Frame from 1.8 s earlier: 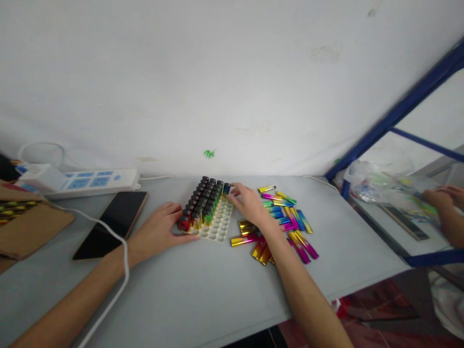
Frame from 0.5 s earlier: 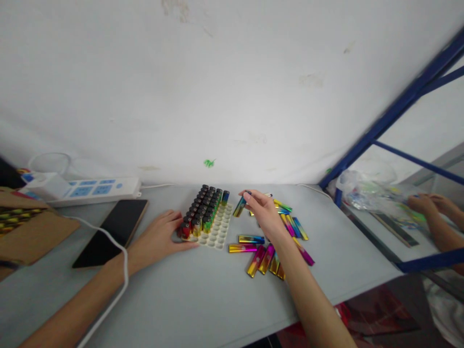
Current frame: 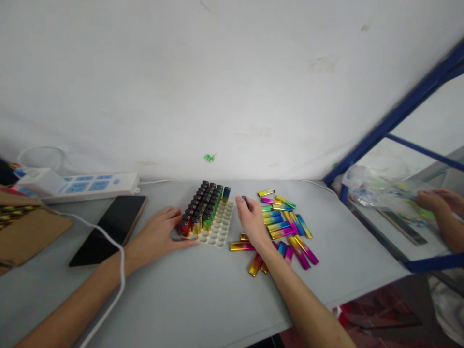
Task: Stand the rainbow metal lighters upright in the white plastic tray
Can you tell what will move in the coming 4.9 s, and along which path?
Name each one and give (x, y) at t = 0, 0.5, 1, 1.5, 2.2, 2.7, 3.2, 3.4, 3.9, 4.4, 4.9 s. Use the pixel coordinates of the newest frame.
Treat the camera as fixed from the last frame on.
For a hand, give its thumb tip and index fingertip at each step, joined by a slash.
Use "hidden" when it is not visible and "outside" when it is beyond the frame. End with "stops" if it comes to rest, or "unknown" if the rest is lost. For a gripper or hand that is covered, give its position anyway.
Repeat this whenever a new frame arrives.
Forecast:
blue-gold metal lighter: (244, 201) (239, 201) (227, 198) stops
blue-gold metal lighter: (245, 237) (245, 237) (245, 237) (245, 237) (253, 235) (244, 204) (240, 203) (240, 206) (234, 199) (229, 201) (224, 200)
right hand: (236, 195)/(241, 212) (234, 199)/(233, 203) (228, 196)/(229, 200) (226, 198)/(229, 199) (259, 237)/(259, 235) (240, 198)/(241, 197) (228, 197)/(236, 213) (230, 201)/(236, 214) (230, 199)/(230, 203) (228, 201)/(228, 205) (244, 215)/(243, 215)

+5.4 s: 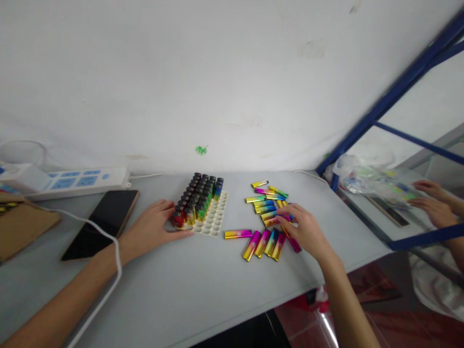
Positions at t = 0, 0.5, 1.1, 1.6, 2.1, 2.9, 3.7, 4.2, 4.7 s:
blue-gold metal lighter: (255, 199) (255, 199) (261, 186) (229, 189) (226, 192) (222, 195) (220, 195) (216, 196) (216, 196)
right hand: (277, 215)/(274, 214) (270, 204)/(265, 202) (259, 185)/(259, 184) (224, 188)/(222, 188) unknown

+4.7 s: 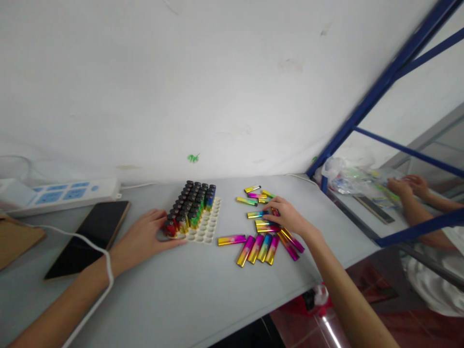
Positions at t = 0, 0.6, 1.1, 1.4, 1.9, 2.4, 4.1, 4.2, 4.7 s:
blue-gold metal lighter: (257, 215) (236, 198) (223, 203) (227, 204) (228, 207) (219, 204) (209, 206) stops
blue-gold metal lighter: (288, 216) (288, 216) (288, 216) (288, 216) (288, 216) (288, 216) (287, 213) (288, 212) (290, 202)
right hand: (264, 216)/(263, 212) (240, 189)/(238, 188) (216, 197)/(216, 205) (220, 198)/(224, 217) (219, 201)/(220, 214) (216, 205)/(221, 214) (286, 214)/(287, 214) (287, 214)/(287, 213) (287, 204)/(286, 204)

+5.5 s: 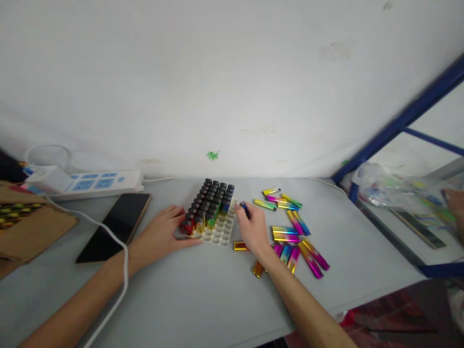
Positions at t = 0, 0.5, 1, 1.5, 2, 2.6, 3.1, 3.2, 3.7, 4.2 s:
blue-gold metal lighter: (244, 209) (236, 208) (227, 211) stops
blue-gold metal lighter: (302, 223) (302, 223) (302, 223) (302, 223) (302, 222) (300, 223) (301, 218) (305, 215) (277, 205) (250, 207)
right hand: (235, 205)/(242, 220) (230, 208)/(234, 217) (223, 213)/(231, 222) (218, 218)/(227, 221) (303, 216)/(304, 217) (315, 213)/(312, 212) (302, 219)/(305, 215) (304, 218)/(305, 214) (277, 206)/(273, 204) (248, 197)/(250, 214)

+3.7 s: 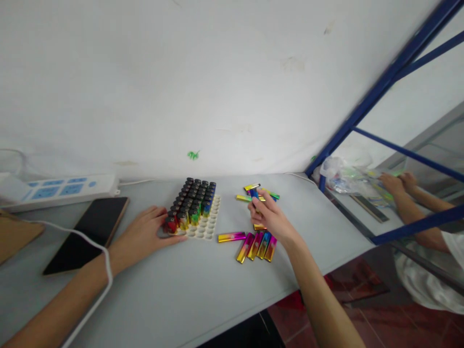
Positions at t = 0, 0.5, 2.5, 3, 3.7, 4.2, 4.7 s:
blue-gold metal lighter: (254, 196) (231, 201) (205, 214) stops
blue-gold metal lighter: (268, 199) (268, 199) (268, 198) (274, 195) (226, 195) (228, 209) (220, 214)
right hand: (254, 196)/(252, 197) (230, 193)/(232, 208) (273, 201)/(270, 199) (273, 198)/(272, 195) (218, 192)/(219, 201) (225, 200)/(228, 217) (213, 209)/(214, 211)

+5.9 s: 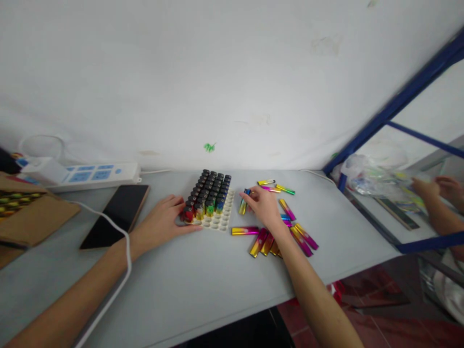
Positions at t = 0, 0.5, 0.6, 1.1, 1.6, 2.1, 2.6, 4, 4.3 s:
magenta-gold metal lighter: (270, 189) (270, 189) (272, 188) (267, 184) (248, 185) (246, 188) (239, 182) (233, 184) (233, 184)
right hand: (239, 194)/(246, 200) (276, 191)/(275, 189) (273, 190)/(270, 186) (263, 183)/(266, 180) (237, 179)/(243, 195) (236, 183)/(240, 196) (237, 179)/(236, 183) (266, 187)/(268, 185) (266, 190)/(262, 186)

